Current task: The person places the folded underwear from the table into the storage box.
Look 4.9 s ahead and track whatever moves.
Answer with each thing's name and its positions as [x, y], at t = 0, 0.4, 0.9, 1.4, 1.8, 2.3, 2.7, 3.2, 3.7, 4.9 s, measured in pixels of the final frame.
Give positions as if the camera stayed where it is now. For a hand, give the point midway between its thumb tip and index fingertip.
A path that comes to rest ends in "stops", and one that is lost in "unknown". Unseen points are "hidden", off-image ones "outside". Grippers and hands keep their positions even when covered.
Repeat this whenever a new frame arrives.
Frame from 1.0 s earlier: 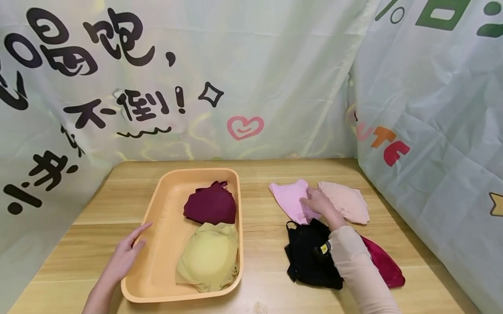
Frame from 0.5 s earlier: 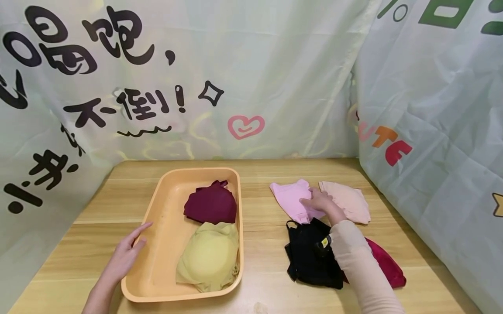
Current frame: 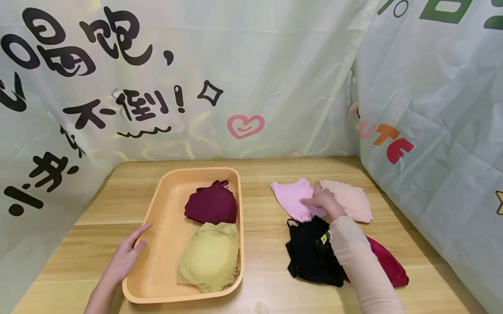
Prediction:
light pink folded bra: [296, 198] [298, 198] [297, 197] [292, 193] [280, 193] [267, 185] [264, 178] [262, 177] [259, 180] [244, 190]
right hand: [314, 192] [315, 190] [307, 182] [299, 181] [290, 179] [282, 173] [282, 168] [282, 169] [279, 170] [266, 180]

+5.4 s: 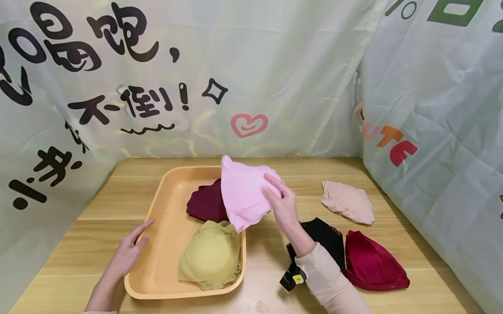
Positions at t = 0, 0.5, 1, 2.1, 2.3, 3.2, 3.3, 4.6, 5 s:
light pink folded bra: [246, 194] [242, 198] [236, 202] [219, 228] [217, 231] [211, 240] stops
right hand: [268, 183] [262, 187] [258, 190] [238, 213] [235, 216] [227, 229] [228, 231] [239, 240] [236, 240]

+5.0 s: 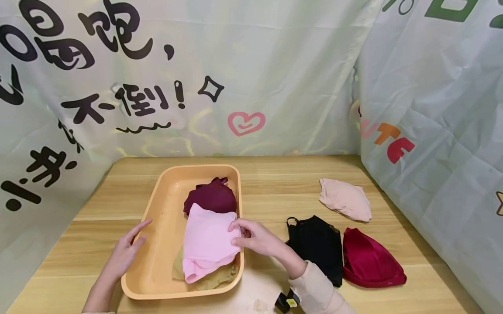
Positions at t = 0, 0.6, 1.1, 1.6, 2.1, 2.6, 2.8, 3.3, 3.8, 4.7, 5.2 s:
right hand: [234, 239] [233, 240] [238, 232] [248, 222] [257, 215] [269, 208] [272, 204] [285, 194] [293, 191] [307, 188] [315, 185]

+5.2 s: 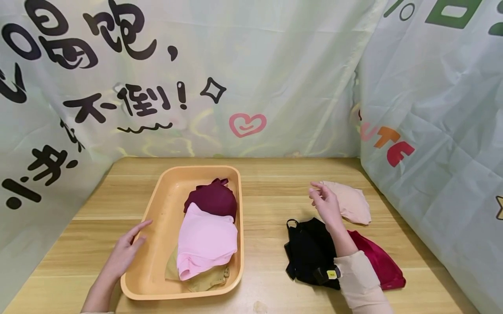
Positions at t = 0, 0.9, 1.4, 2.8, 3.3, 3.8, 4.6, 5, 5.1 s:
right hand: [315, 187] [331, 184] [342, 184] [357, 181] [356, 184] [356, 188] [358, 198] [354, 201] [354, 201]

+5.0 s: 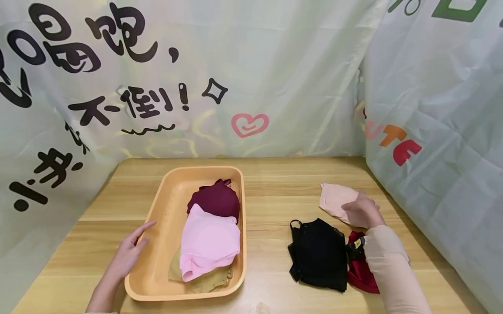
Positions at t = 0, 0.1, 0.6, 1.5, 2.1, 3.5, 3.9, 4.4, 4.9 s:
peach folded bra: [344, 203] [344, 203] [342, 202] [335, 193] [324, 187] [299, 181] [290, 182] [280, 184] [269, 183]
right hand: [359, 201] [359, 201] [357, 201] [351, 182] [340, 175] [316, 170] [306, 172] [295, 174] [286, 173]

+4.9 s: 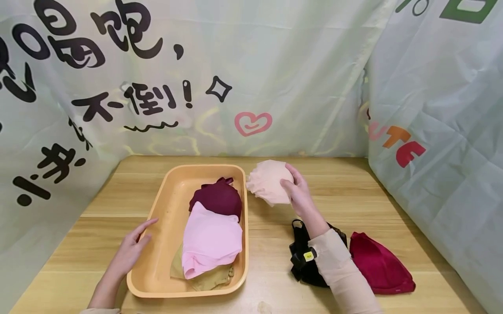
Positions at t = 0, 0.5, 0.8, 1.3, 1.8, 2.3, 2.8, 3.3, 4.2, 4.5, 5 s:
peach folded bra: [272, 182] [263, 183] [258, 182] [253, 182] [238, 182] [224, 186] [220, 191] [221, 194] stops
right hand: [289, 173] [280, 174] [274, 174] [268, 174] [253, 174] [237, 178] [228, 183] [229, 187] [233, 197] [237, 201] [241, 205]

